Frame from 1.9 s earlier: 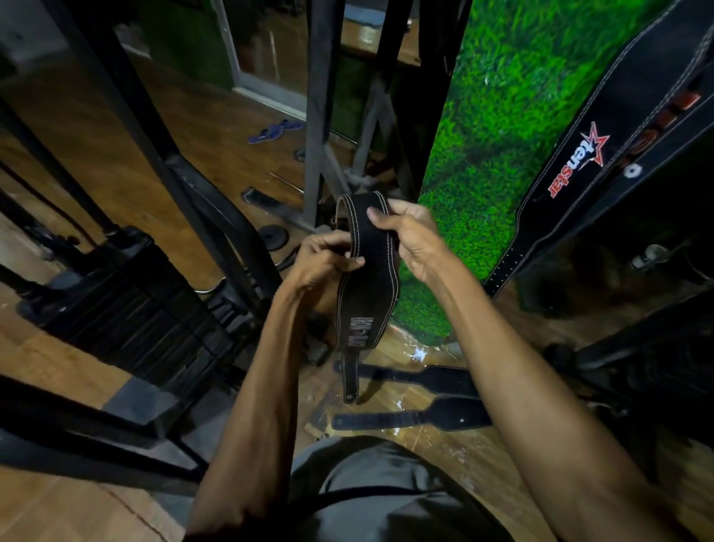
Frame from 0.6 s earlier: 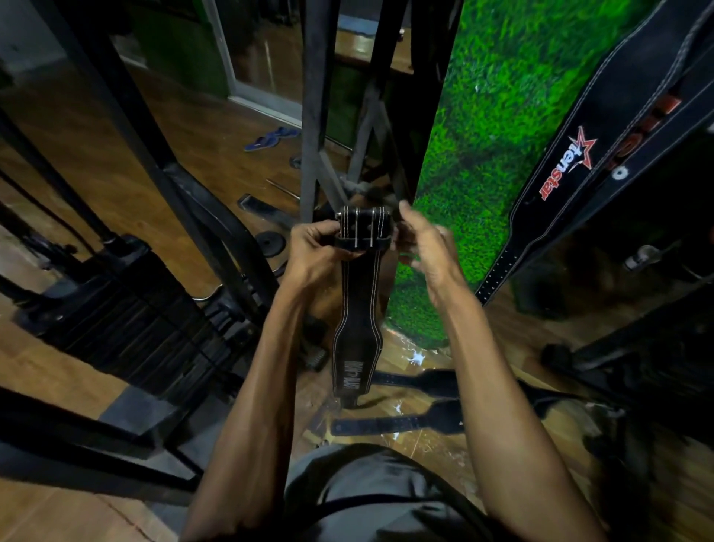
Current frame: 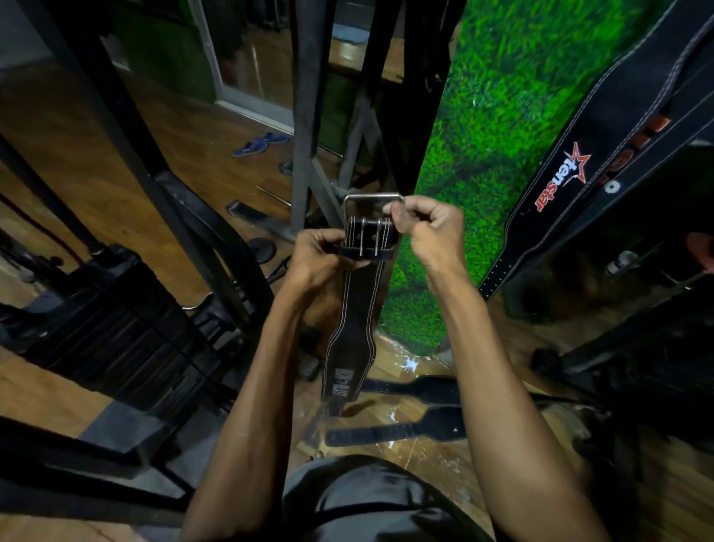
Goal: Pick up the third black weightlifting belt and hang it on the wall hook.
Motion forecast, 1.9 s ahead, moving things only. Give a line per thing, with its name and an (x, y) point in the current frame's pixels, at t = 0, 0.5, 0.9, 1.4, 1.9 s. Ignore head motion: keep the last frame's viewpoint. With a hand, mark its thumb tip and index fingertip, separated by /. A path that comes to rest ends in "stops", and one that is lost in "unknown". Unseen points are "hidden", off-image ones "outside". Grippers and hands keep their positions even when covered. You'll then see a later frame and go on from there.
black Iron Blast weightlifting belt: (350, 349) (361, 327) (426, 261) (564, 145) (626, 81)
left hand: (360, 265)/(357, 245) (372, 173)/(375, 177) (503, 38)/(502, 47) outside outside
right hand: (392, 210)/(386, 210) (417, 180)/(419, 177) (556, 56)/(551, 62) outside outside

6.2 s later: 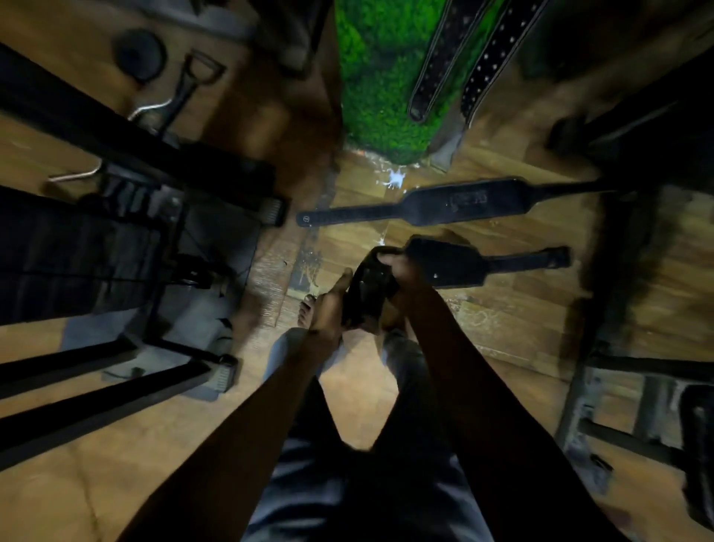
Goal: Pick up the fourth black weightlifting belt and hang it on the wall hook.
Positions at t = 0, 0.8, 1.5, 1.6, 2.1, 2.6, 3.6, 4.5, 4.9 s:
plain black weightlifting belt: (441, 264) (200, 222) (16, 20) (56, 64) outside hidden (147, 89) (273, 259) (245, 255)
left hand: (357, 273)/(364, 291) (168, 32)/(229, 56) (184, 18)/outside (197, 117)/(238, 114) outside outside unknown
right hand: (377, 260)/(371, 261) (198, 143)/(180, 118) outside outside (249, 119)/(245, 71) outside outside outside outside

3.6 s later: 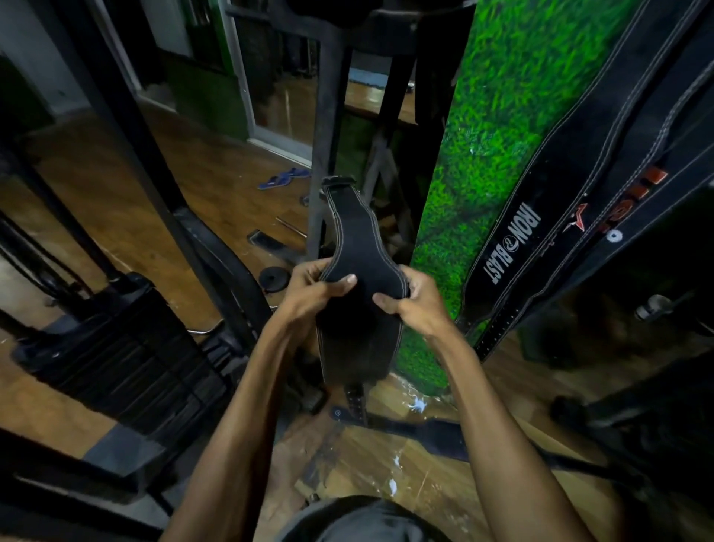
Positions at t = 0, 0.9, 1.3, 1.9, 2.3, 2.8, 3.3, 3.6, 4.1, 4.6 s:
plain black weightlifting belt: (359, 341) (367, 400) (360, 394) (347, 375) (341, 383) (331, 369) (313, 354) (351, 312) (498, 177) (491, 161)
left hand: (356, 287)/(356, 278) (353, 332)/(368, 311) (353, 258)/(357, 262) (365, 277)/(372, 269) (356, 269)/(362, 264) (351, 261)/(355, 258) (361, 248)/(364, 246) (435, 176)/(441, 168) outside outside
right hand: (374, 304)/(376, 276) (368, 294)/(366, 289) (358, 307)/(359, 307) (412, 167)/(370, 198) (442, 169)/(379, 203) (403, 133)/(349, 190) (389, 156)/(383, 151) (496, 57)/(491, 52) outside outside

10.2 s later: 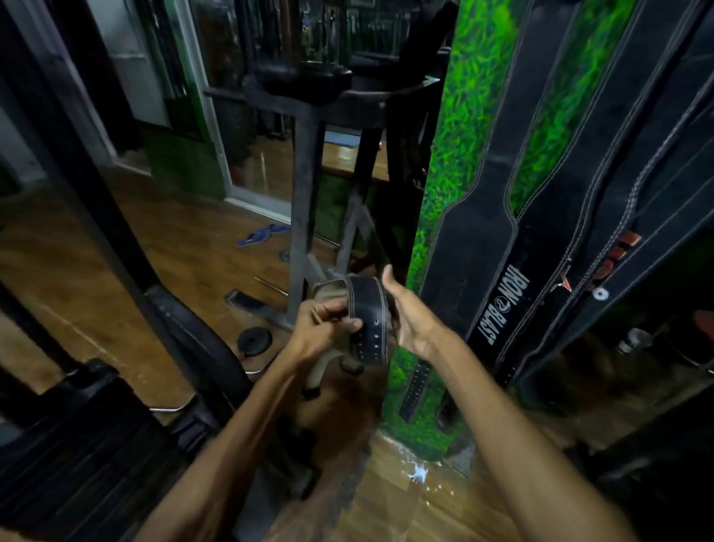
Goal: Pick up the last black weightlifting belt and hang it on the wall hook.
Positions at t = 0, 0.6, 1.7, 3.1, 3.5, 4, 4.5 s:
black USI Universal weightlifting belt: (340, 318) (334, 300) (346, 305) (346, 405) (346, 412) (364, 414) (342, 433)
left hand: (355, 326)/(362, 311) (327, 288)/(334, 290) (335, 332)/(337, 307) (362, 311)/(360, 308) (334, 223)/(340, 242) (349, 248)/(346, 258) (369, 254)/(366, 238)
right hand: (380, 270)/(358, 295) (360, 325)/(347, 328) (364, 302)/(362, 286) (368, 278)/(359, 266) (346, 315)/(341, 294) (371, 248)/(381, 242) (410, 181)/(384, 191)

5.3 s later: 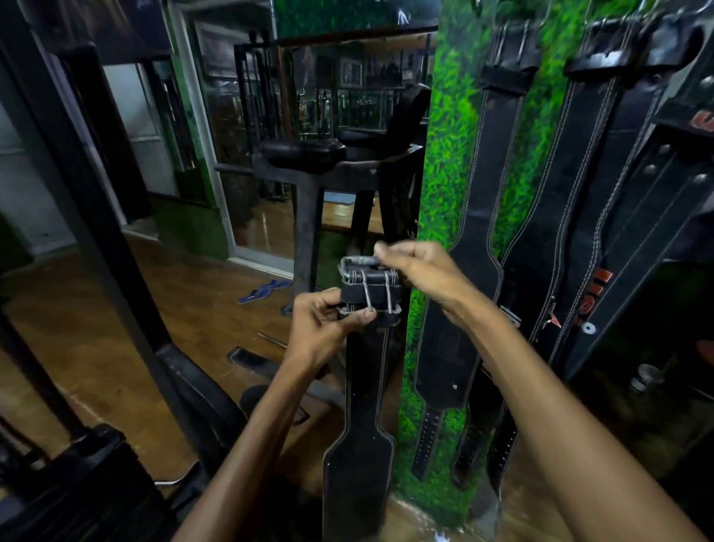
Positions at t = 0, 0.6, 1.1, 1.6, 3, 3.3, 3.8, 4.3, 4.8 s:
black USI Universal weightlifting belt: (357, 492) (340, 449) (372, 330) (421, 262) (417, 369) (425, 391) (448, 441) (444, 466) (434, 486)
left hand: (371, 312)/(368, 294) (337, 212)/(343, 207) (414, 62)/(410, 77) outside/(454, 15) (426, 297)/(423, 284) (432, 303)/(429, 296) (439, 371)/(426, 395) (416, 517)/(403, 531) outside
right hand: (378, 247)/(373, 264) (363, 208)/(363, 205) (447, 61)/(459, 53) outside (443, 296)/(448, 286) (450, 317)/(459, 312) (453, 432)/(462, 425) outside outside

